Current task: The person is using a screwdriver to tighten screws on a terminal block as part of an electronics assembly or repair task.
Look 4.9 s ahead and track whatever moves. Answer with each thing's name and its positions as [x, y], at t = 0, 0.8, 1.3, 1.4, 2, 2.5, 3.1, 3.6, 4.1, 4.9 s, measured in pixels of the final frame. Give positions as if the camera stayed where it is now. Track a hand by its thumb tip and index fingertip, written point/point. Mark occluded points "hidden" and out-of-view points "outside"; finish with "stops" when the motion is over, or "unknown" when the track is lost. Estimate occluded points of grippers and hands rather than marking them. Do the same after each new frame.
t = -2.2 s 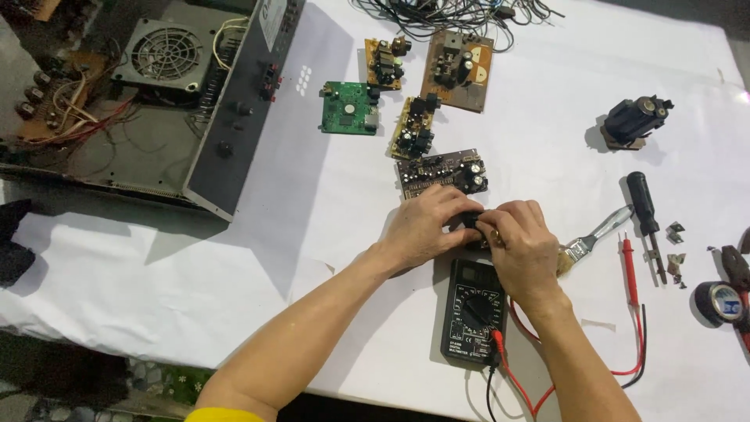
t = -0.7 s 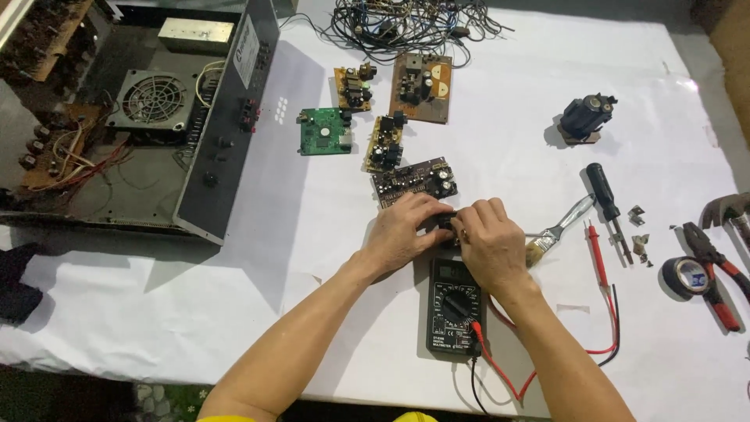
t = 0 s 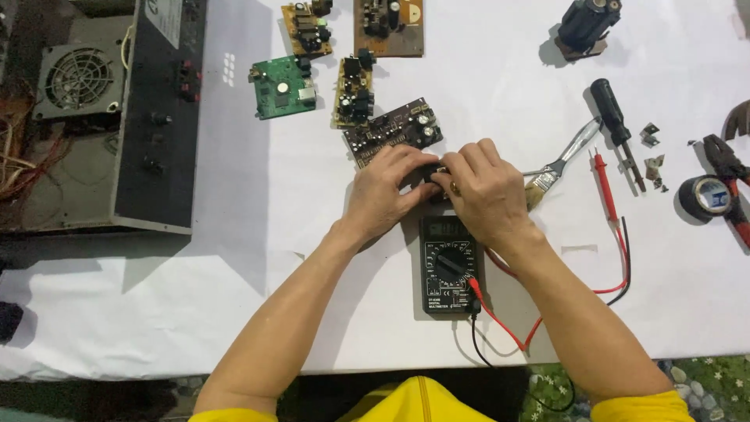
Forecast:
black terminal block: [429, 178] [453, 178] [455, 178] [456, 178] [451, 179] [448, 181] [444, 178] [454, 172] [465, 161] [463, 164]
clear tester screwdriver with brass cap: [452, 186] [623, 158] [718, 143] [706, 141] [656, 111] [501, 178] [468, 196] [474, 192] [491, 175] [531, 159]
right hand: [439, 169]/[449, 169] [634, 100]/[627, 105] [711, 143]/[701, 134] [711, 141]/[700, 131] [623, 97]/[624, 96] [471, 176]/[467, 167] [452, 185]/[451, 184] [459, 179]/[462, 179] [474, 167]/[476, 166] [506, 144]/[505, 138]

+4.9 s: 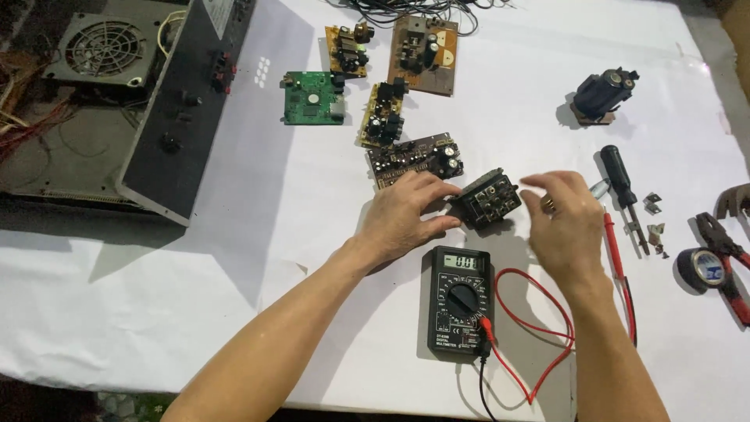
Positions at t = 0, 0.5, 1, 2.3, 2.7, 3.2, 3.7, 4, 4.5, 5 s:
black terminal block: [486, 199] [472, 208] [468, 208] [474, 208] stops
clear tester screwdriver with brass cap: [548, 206] [530, 218] [491, 230] [732, 229] [724, 272] [724, 276] [725, 279] [723, 274] [705, 231] [726, 290]
right hand: [526, 189]/[525, 182] [505, 203]/[505, 204] [468, 210]/[476, 212] [697, 227]/[701, 231] [666, 252]/[666, 251] [657, 240]/[655, 239] [661, 255]/[669, 256] [660, 249]/[670, 254] [689, 247]/[700, 254] [662, 255]/[674, 267]

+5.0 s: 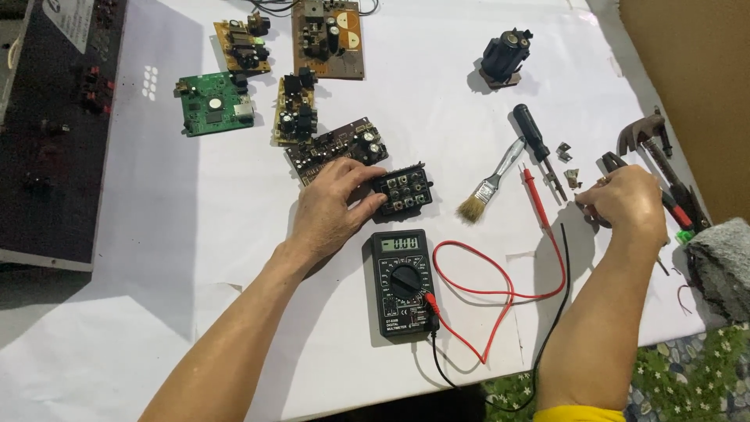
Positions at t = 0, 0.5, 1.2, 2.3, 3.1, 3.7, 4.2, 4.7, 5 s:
clear tester screwdriver with brass cap: [633, 220] [592, 153] [448, 196] [458, 206] [620, 215] [615, 166] [459, 188] [448, 191] [446, 189]
right hand: [580, 200]/[591, 208] [556, 164]/[564, 160] [424, 199]/[417, 191] [419, 203]/[429, 202] [589, 198]/[586, 206] [596, 177]/[593, 178] [428, 191]/[424, 179] [419, 189]/[416, 183] [419, 191]/[416, 186]

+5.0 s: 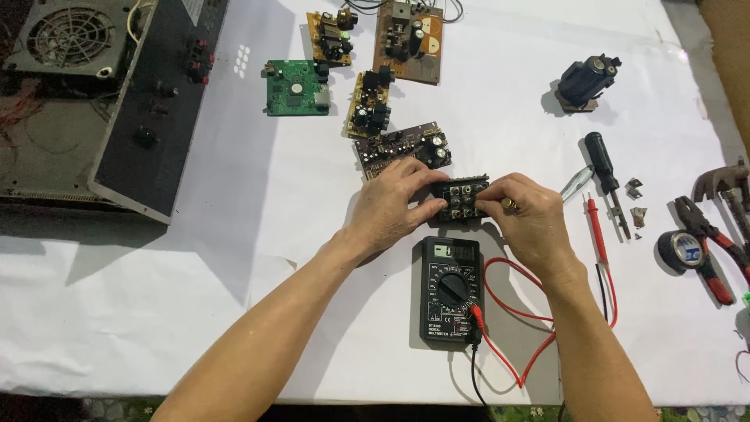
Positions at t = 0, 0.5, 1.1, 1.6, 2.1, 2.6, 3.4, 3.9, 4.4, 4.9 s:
clear tester screwdriver with brass cap: [510, 205] [509, 209] [529, 221] [613, 246] [689, 267] [685, 265] [680, 201] [493, 220] [492, 224] [521, 228]
right hand: [480, 202]/[479, 197] [484, 199]/[483, 193] [479, 199]/[488, 203] [594, 190]/[601, 192] [639, 238]/[644, 241] [645, 237]/[654, 243] [647, 204]/[649, 206] [467, 212]/[466, 208] [470, 219]/[471, 216] [466, 215]/[476, 219]

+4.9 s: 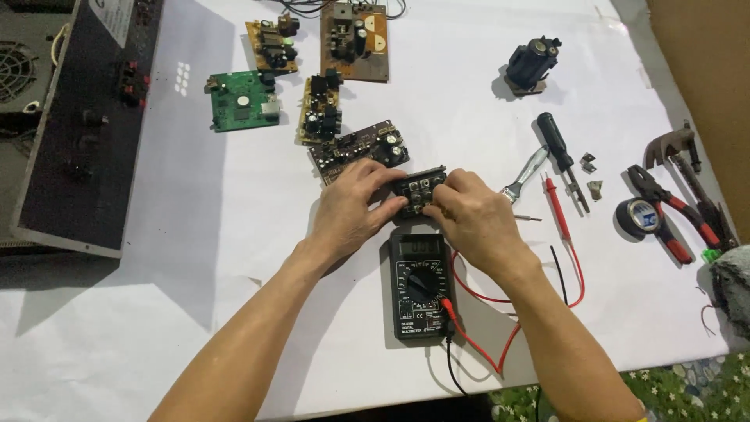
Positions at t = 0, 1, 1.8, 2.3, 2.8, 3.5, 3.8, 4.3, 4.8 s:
clear tester screwdriver with brass cap: [483, 213] [620, 174] [645, 177] [618, 187] [618, 180] [474, 215] [478, 212] [477, 213] [515, 185]
small metal clip: [588, 168] [599, 164] [616, 168] stops
right hand: [428, 207]/[438, 210] [605, 169]/[605, 174] [625, 177]/[627, 180] [595, 198]/[590, 196] [594, 189]/[594, 187] [424, 207]/[426, 204] [427, 207]/[429, 209] [420, 206]/[429, 210] [487, 162]/[482, 154]

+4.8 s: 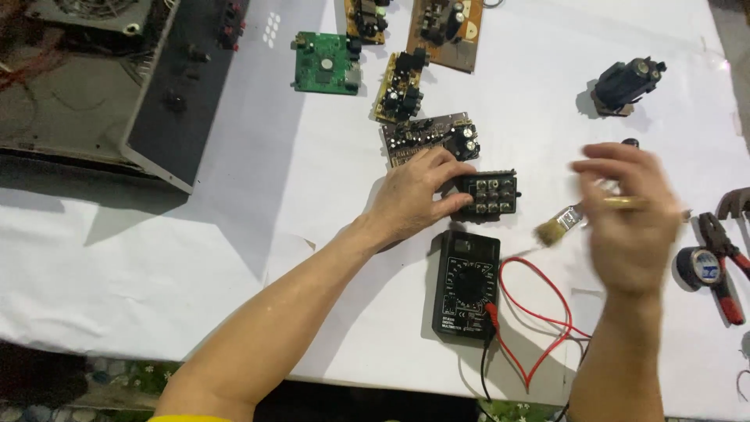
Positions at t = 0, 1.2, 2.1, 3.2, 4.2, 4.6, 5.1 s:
clear tester screwdriver with brass cap: [604, 206] [597, 184] [604, 185] [592, 184] [580, 184] stops
left hand: [472, 198]/[474, 171] [460, 208]/[477, 165] stops
right hand: [578, 176]/[575, 167] [610, 175]/[608, 173] [631, 185]/[606, 179] [601, 190]/[610, 157] [599, 190]/[589, 172] [580, 185]/[597, 180] [583, 184]/[621, 183]

